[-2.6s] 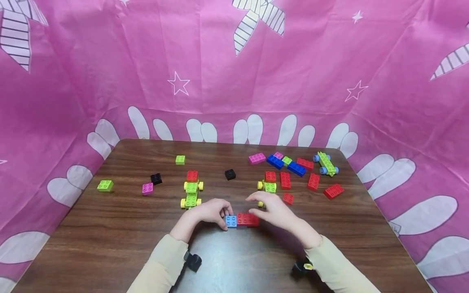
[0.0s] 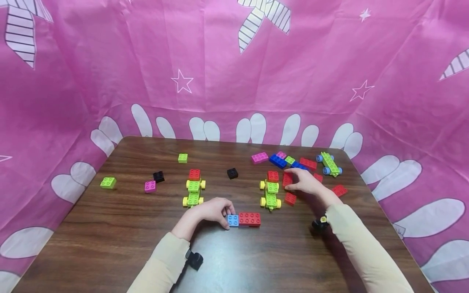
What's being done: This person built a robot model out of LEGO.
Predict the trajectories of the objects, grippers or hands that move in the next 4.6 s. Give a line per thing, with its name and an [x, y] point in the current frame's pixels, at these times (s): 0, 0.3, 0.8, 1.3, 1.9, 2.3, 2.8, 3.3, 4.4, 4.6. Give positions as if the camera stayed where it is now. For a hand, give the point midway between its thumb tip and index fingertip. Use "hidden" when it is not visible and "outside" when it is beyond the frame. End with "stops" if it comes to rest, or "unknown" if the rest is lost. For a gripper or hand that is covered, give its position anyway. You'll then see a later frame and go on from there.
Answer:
red 2x4 brick: [288, 180] [288, 180] [288, 180] [287, 181] [287, 182] [288, 181] [289, 181] [291, 180] [283, 162] [275, 165]
right hand: [290, 179] [290, 179] [290, 178] [293, 177] [291, 185] [290, 186] [290, 185] [292, 182] [283, 162] [275, 165]

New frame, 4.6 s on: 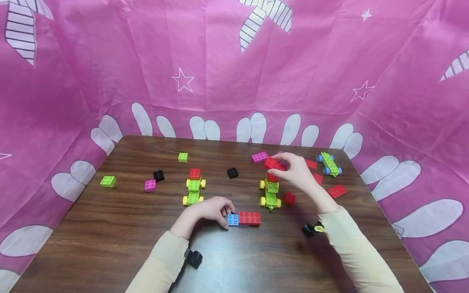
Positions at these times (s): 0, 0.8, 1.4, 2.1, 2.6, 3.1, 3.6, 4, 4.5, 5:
red 2x4 brick: [276, 165] [240, 184] [231, 200] [229, 211] [228, 215] stops
left hand: [235, 223] [233, 192] [229, 203] [226, 215] [224, 220] [223, 221] [222, 222] [225, 220] [234, 222] [234, 222]
right hand: [275, 165] [239, 186] [229, 204] [228, 217] [228, 221] [229, 222] [237, 223] stops

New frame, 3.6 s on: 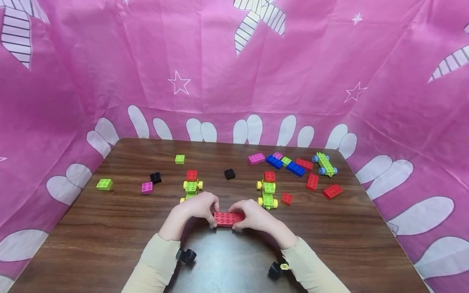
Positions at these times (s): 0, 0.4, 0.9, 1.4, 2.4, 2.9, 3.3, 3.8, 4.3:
left hand: [219, 222] [222, 221] [231, 222] [231, 222] [232, 222] [231, 222] [231, 223] [225, 223] [220, 224]

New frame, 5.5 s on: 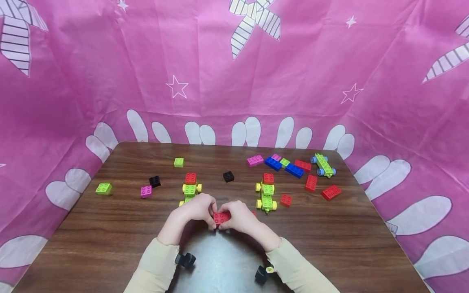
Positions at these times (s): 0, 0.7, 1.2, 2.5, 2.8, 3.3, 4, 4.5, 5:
red 2x4 brick: [223, 219] [225, 214] [228, 208] [229, 199] [229, 198] [231, 193] [229, 188] [225, 187] [222, 189]
green brick car with yellow wheels and red top: [190, 193] [190, 193] [190, 193] [191, 194] [193, 197] [209, 207] [217, 212] stops
left hand: [219, 223] [211, 192] [196, 176] [196, 180] [198, 183] [215, 192] [223, 197] [221, 198] [220, 199]
right hand: [222, 224] [223, 218] [225, 212] [226, 203] [227, 202] [228, 197] [225, 193] [223, 192] [219, 194]

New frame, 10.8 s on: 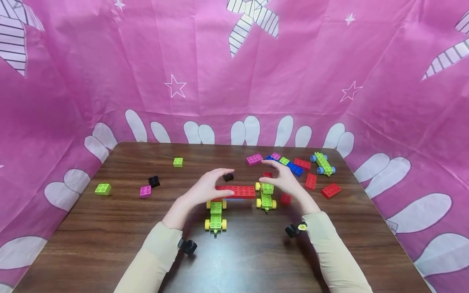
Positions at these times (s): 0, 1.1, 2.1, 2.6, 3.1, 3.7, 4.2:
green brick car with yellow wheels and red top: [267, 192] [267, 192] [254, 204] [249, 207] stops
left hand: [238, 183] [250, 195] [248, 191] stops
right hand: [266, 171] [271, 178] [256, 189] [251, 192] stops

